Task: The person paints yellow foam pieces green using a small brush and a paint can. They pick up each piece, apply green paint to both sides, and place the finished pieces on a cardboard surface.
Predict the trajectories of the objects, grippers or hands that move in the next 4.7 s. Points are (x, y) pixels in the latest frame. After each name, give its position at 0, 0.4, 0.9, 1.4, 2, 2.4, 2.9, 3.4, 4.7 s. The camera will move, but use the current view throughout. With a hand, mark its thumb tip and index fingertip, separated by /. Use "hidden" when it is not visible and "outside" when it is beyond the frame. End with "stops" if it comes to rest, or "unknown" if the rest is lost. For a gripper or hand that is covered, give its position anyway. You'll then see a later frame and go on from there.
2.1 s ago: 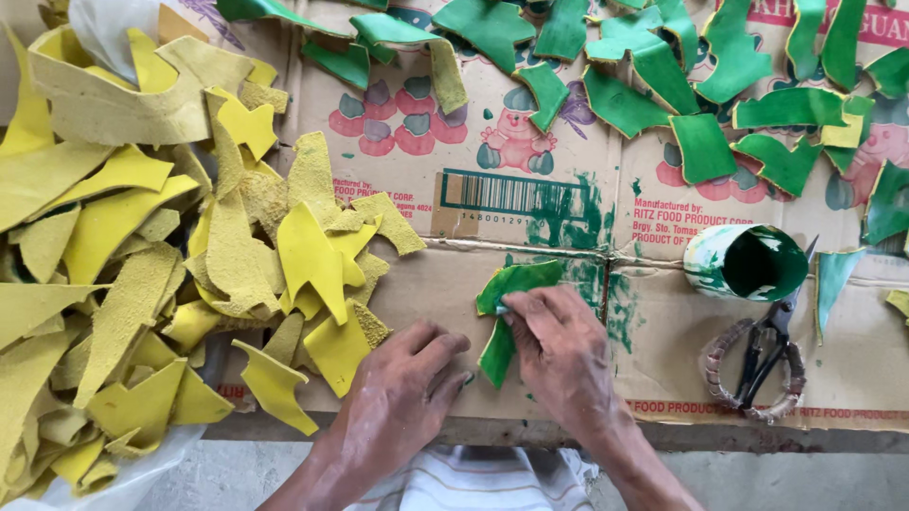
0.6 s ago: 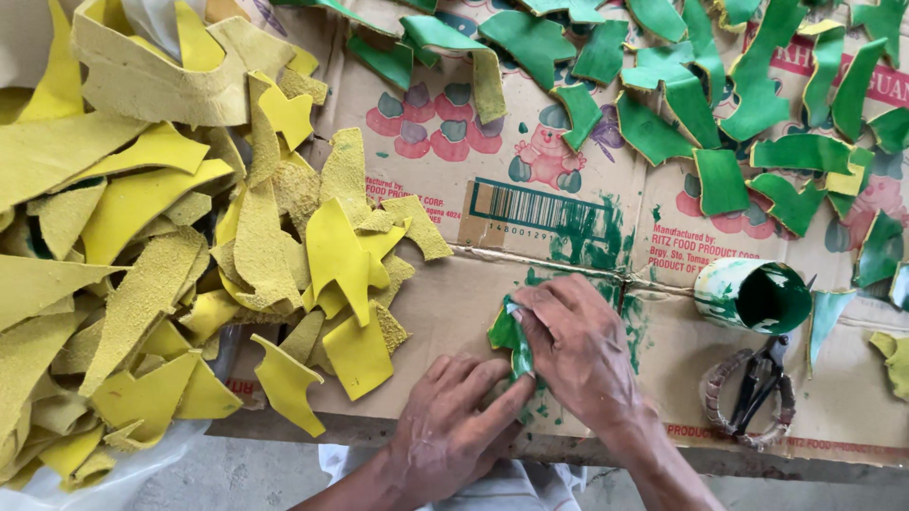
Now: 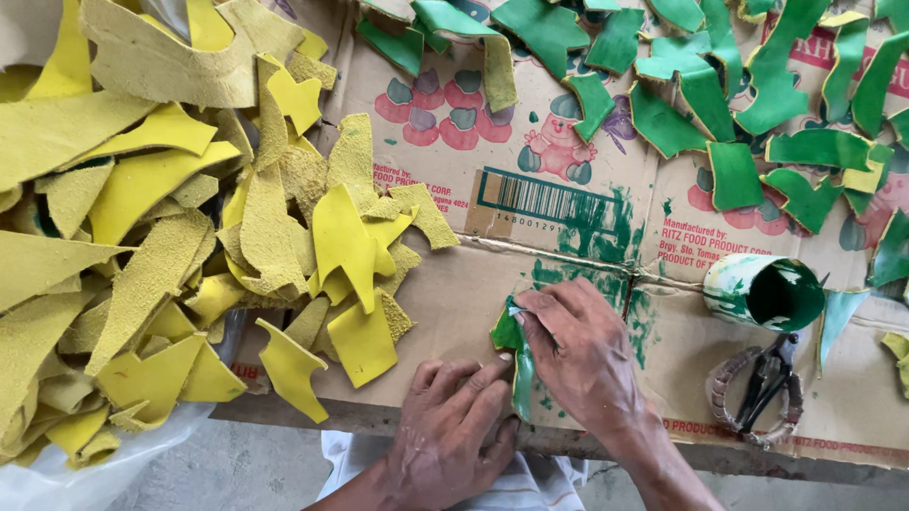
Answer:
green-painted notched foam piece: (514, 345) (522, 344) (519, 353) (523, 333) (531, 332) (536, 336) (534, 345) (557, 342) outside
small paint-soaked sponge brush: (516, 311) (533, 319) (513, 314) (544, 358) (523, 371) (571, 362) (623, 258) (610, 312) hidden
left hand: (508, 429)/(507, 380) (493, 420)/(501, 379) (491, 429)/(502, 381) (488, 424)/(497, 368) (470, 418)/(504, 365) (472, 411)/(509, 369) (540, 429)/(519, 349) (551, 374)/(536, 284) outside
right hand: (523, 319)/(521, 298) (540, 326)/(533, 306) (540, 314)/(513, 296) (549, 353)/(548, 332) (525, 377)/(528, 357) (573, 369)/(574, 350) (626, 261)/(638, 246) (606, 317)/(618, 300) (559, 238)/(563, 227)

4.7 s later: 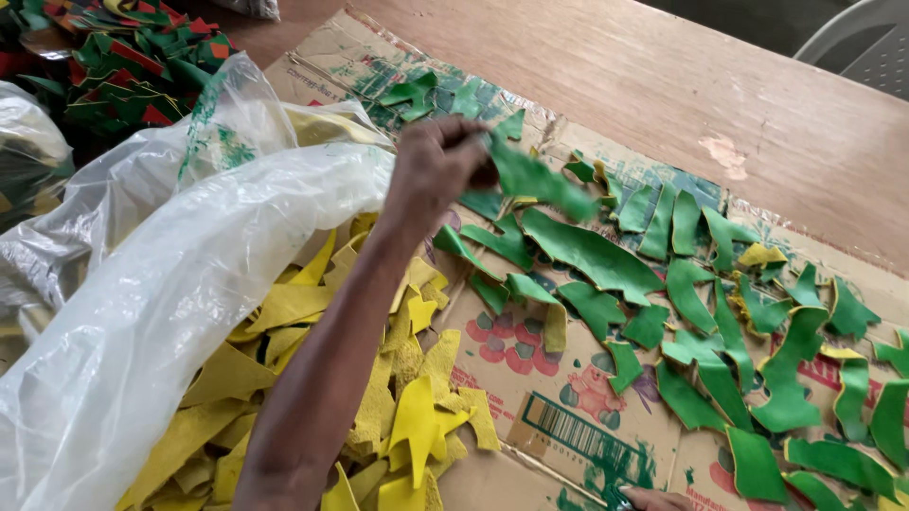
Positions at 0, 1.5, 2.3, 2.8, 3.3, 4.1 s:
pointed yellow foam piece: hidden (419, 389) (589, 439) (624, 452) (601, 442) (586, 460)
small paint-soaked sponge brush: hidden outside outside outside outside (628, 487)
left hand: (486, 140)/(494, 137) (420, 418)/(413, 362) (583, 498)/(555, 410) (646, 504)/(599, 411) outside/(667, 494) outside/(583, 498)
right hand: (621, 494)/(624, 481) outside/(584, 502) outside outside outside (631, 500)/(637, 479)

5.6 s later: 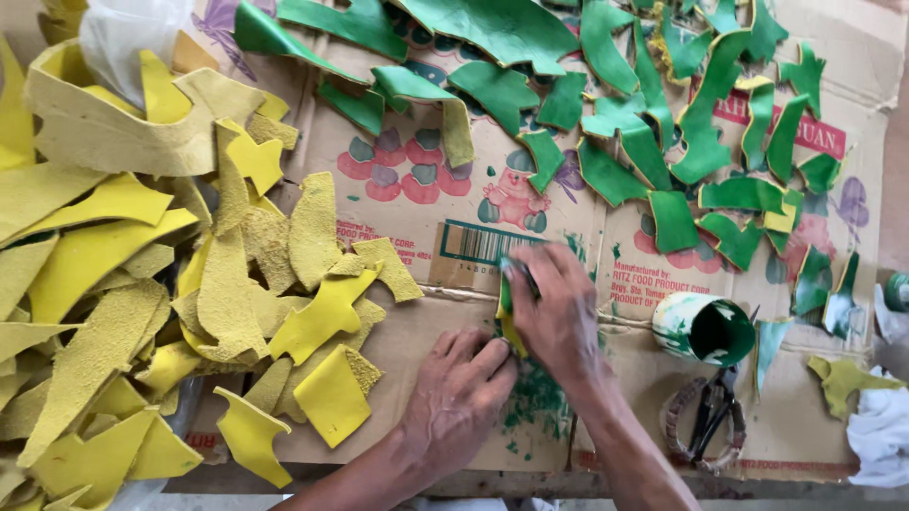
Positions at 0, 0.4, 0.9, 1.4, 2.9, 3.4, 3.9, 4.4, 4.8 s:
pointed yellow foam piece: (507, 312) (516, 310) (519, 317) (533, 309) (518, 312) (507, 300) (500, 309) (491, 304) (501, 313)
small paint-soaked sponge brush: (508, 265) (521, 306) (506, 308) (526, 351) (534, 357) (516, 319) (516, 295) (489, 303) (516, 297)
left hand: (499, 393)/(508, 367) (509, 389)/(512, 366) (509, 378)/(504, 369) (493, 312)/(526, 258) (518, 263)/(532, 254) (510, 254)/(534, 229) (517, 248)/(530, 231) (526, 239)/(538, 221) (510, 265)/(527, 233)
right hand: (514, 274)/(516, 257) (527, 321)/(521, 303) (521, 330)/(516, 308) (537, 349)/(528, 333) (553, 370)/(539, 344) (523, 324)/(519, 312) (522, 304)/(527, 291) (497, 311)/(496, 302) (527, 312)/(523, 298)

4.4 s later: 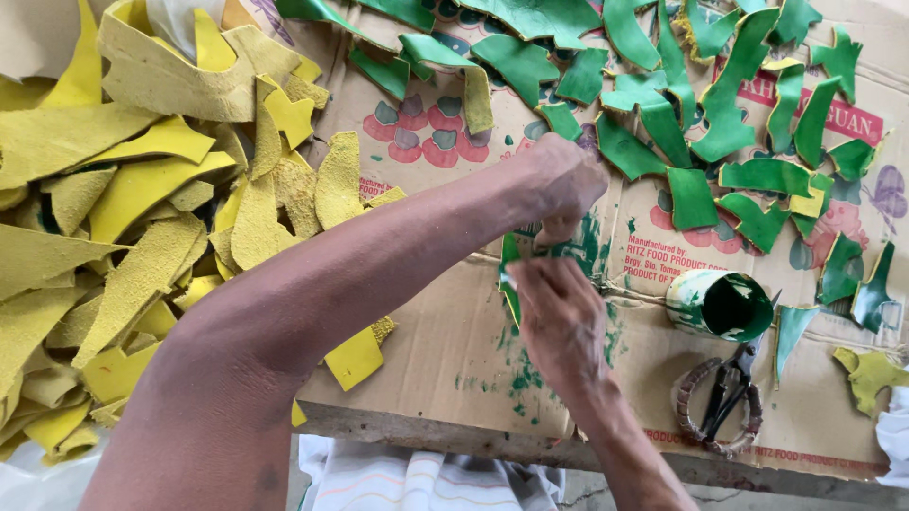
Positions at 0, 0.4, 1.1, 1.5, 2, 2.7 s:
pointed yellow foam piece: (510, 281) (519, 289) (518, 279) (508, 288) (524, 296) (523, 288)
small paint-soaked sponge brush: (508, 274) (536, 267) (522, 301) (502, 251) (546, 278) (549, 347)
left hand: (549, 219)/(562, 203) (531, 243)/(550, 213) (533, 241)/(552, 214) (542, 228)/(554, 212) (535, 237)/(555, 215) (533, 223)/(549, 211)
right hand: (515, 282)/(515, 273) (546, 283)/(542, 268) (529, 308)/(522, 301) (514, 264)/(507, 251) (565, 288)/(555, 271) (572, 365)/(548, 341)

